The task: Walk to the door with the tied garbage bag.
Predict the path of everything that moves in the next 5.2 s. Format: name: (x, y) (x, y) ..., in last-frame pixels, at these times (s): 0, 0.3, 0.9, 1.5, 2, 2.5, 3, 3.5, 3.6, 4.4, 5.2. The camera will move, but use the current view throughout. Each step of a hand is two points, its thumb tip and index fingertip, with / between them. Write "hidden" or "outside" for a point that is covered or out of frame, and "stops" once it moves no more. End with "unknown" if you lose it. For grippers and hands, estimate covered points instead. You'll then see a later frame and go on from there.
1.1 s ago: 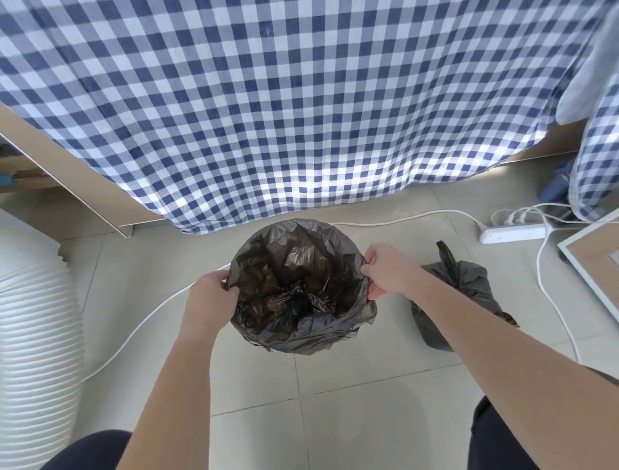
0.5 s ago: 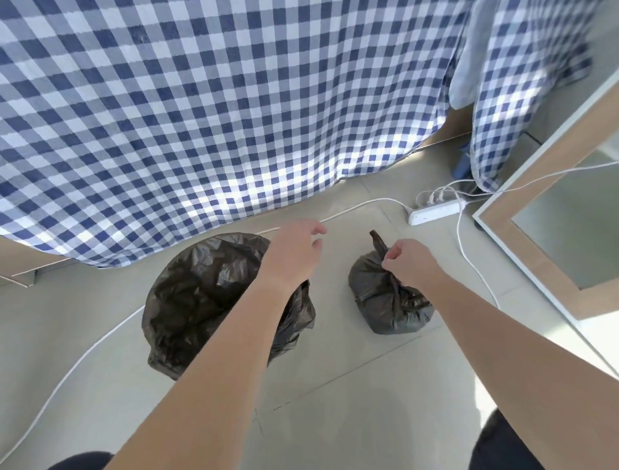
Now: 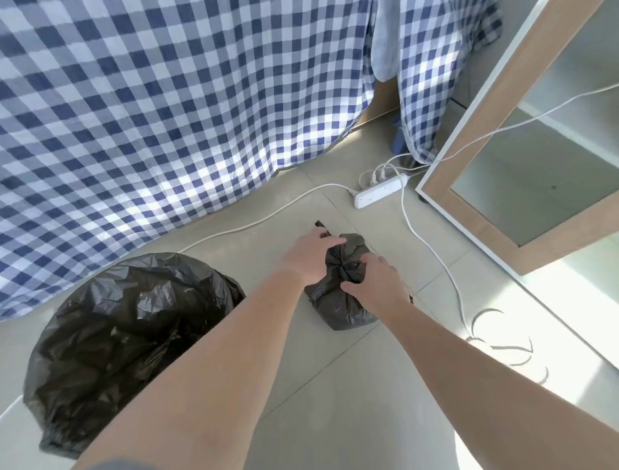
tied black garbage bag: (343, 283) (353, 284) (345, 296) hidden hidden hidden hidden hidden hidden hidden hidden
left hand: (316, 264)/(342, 241) (333, 275)/(350, 266) (340, 276)/(340, 265) outside unknown
right hand: (344, 283)/(361, 265) (349, 299)/(369, 273) (382, 275)/(375, 279) (538, 3)/(477, 25) unknown

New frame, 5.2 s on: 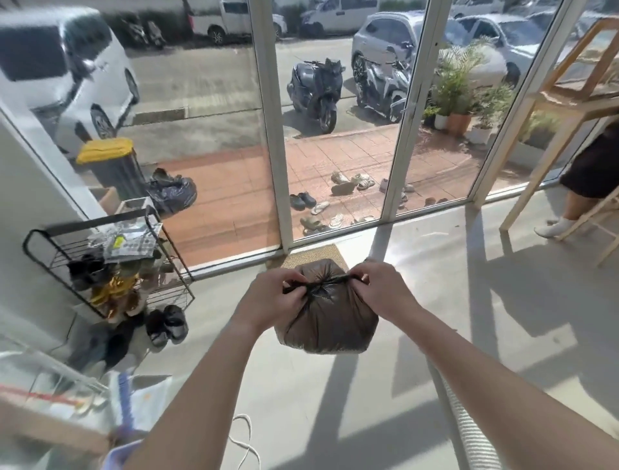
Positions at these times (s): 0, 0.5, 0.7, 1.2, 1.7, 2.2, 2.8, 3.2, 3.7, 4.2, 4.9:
tied black garbage bag: (326, 309) (284, 313) (261, 295) (220, 254) (223, 223) (214, 205) (194, 192) (202, 201) (213, 225) (228, 253) (234, 266)
left hand: (304, 291)/(309, 287) (257, 299)/(261, 294) (236, 282)/(240, 279) (200, 242)/(203, 240) (206, 216)/(208, 214) (198, 199)/(200, 198) (183, 188)/(185, 186) (191, 199)/(192, 196) (203, 224)/(204, 222) (220, 254)/(220, 252) (226, 267)/(226, 265)
right hand: (351, 280)/(346, 279) (302, 278)/(297, 280) (279, 265)/(273, 266) (238, 231)/(234, 231) (236, 205)/(231, 207) (224, 191)/(221, 193) (207, 183)/(205, 184) (213, 193)/(211, 194) (223, 218)/(220, 218) (236, 247)/(234, 246) (241, 260)/(239, 259)

